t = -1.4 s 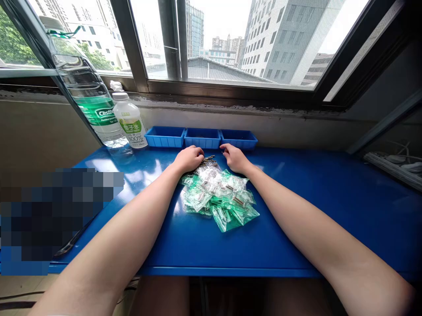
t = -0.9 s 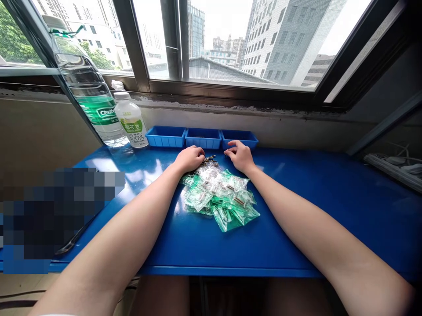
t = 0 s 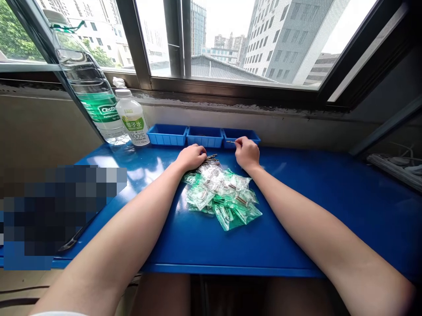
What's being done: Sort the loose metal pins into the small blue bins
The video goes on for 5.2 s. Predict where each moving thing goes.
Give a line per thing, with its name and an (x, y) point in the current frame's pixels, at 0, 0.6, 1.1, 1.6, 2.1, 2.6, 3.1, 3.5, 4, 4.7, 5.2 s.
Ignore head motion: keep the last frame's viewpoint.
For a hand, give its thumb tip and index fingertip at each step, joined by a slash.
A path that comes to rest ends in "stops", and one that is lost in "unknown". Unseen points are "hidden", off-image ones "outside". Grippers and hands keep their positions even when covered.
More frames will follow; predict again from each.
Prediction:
thin metal pin: (233, 142) (245, 138) hidden hidden hidden hidden hidden hidden hidden hidden hidden
thin metal pin: hidden hidden hidden hidden (213, 157) (219, 156) (232, 144) (247, 134) hidden hidden hidden
right hand: (237, 143)/(235, 143) (247, 139)/(245, 141) (222, 155)/(213, 149) (219, 158)/(214, 159) (218, 159)/(212, 157) (220, 155)/(219, 157) (229, 144)/(231, 144) (246, 137)/(245, 139) (244, 136)/(244, 142) (223, 151)/(220, 144) (218, 162)/(210, 161)

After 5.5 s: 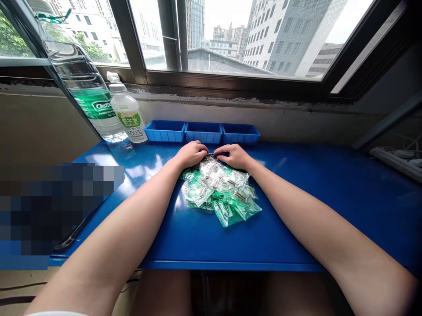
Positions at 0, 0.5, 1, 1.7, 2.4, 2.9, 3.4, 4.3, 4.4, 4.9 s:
thin metal pin: hidden hidden (215, 153) (216, 151) (246, 130) (243, 133) (246, 131) hidden hidden hidden
right hand: (217, 157)/(212, 156) (218, 156)/(213, 156) (220, 156)/(215, 154) (221, 150)/(220, 155) (247, 131)/(247, 133) (246, 133)/(248, 136) (246, 133)/(247, 137) (220, 155)/(219, 151) (220, 157)/(219, 155) (221, 156)/(220, 158)

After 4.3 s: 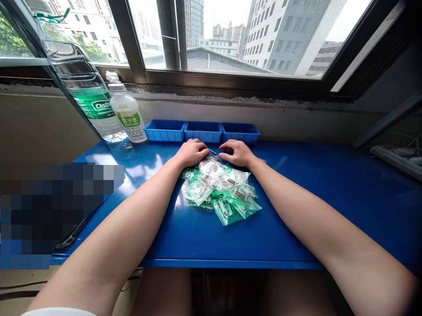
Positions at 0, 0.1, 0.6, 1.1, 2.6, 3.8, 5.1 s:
thin metal pin: (218, 155) (219, 155) (219, 156) (229, 138) (242, 131) hidden hidden
right hand: (220, 154)/(219, 150) (220, 156)/(218, 154) (220, 155)/(220, 157) (229, 138)/(226, 139) (245, 130)/(244, 137) (214, 156)/(209, 151) (217, 157)/(210, 152)

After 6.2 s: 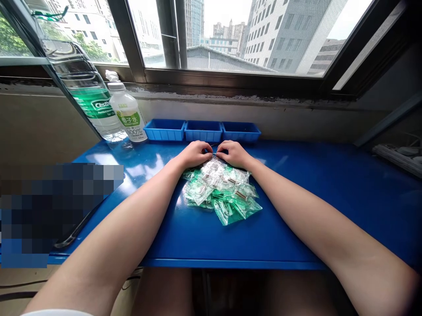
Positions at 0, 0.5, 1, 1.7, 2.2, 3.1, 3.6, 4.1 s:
thin metal pin: (216, 154) (216, 150) (225, 141) (239, 129) (241, 130) hidden hidden hidden
thin metal pin: hidden hidden (219, 153) (219, 153) (219, 153) (219, 153) (219, 153) (223, 142)
right hand: (217, 154)/(217, 156) (218, 150)/(218, 154) (228, 130)/(227, 145) (240, 131)/(243, 136) (242, 132)/(243, 135) (224, 144)/(224, 142) (222, 152)/(219, 153) (226, 139)/(227, 148)

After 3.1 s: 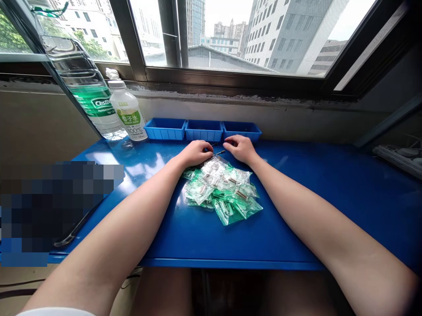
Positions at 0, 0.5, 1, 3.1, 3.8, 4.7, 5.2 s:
thin metal pin: (220, 153) (219, 153) (224, 142) hidden hidden hidden hidden
right hand: (224, 144)/(224, 142) (222, 152)/(219, 153) (227, 138)/(228, 148) unknown

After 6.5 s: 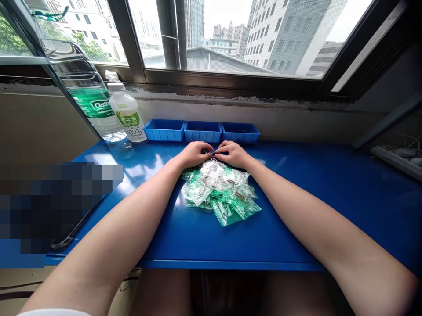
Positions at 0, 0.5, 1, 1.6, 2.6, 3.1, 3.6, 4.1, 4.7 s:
thin metal pin: hidden hidden (215, 154) (218, 149) (219, 142) (243, 131) hidden hidden hidden
right hand: (215, 156)/(212, 154) (215, 155)/(213, 155) (216, 156)/(214, 156) (220, 151)/(219, 154) (222, 142)/(222, 145) (245, 132)/(247, 134) (231, 137)/(232, 136) (215, 160)/(214, 157) (220, 153)/(221, 154)

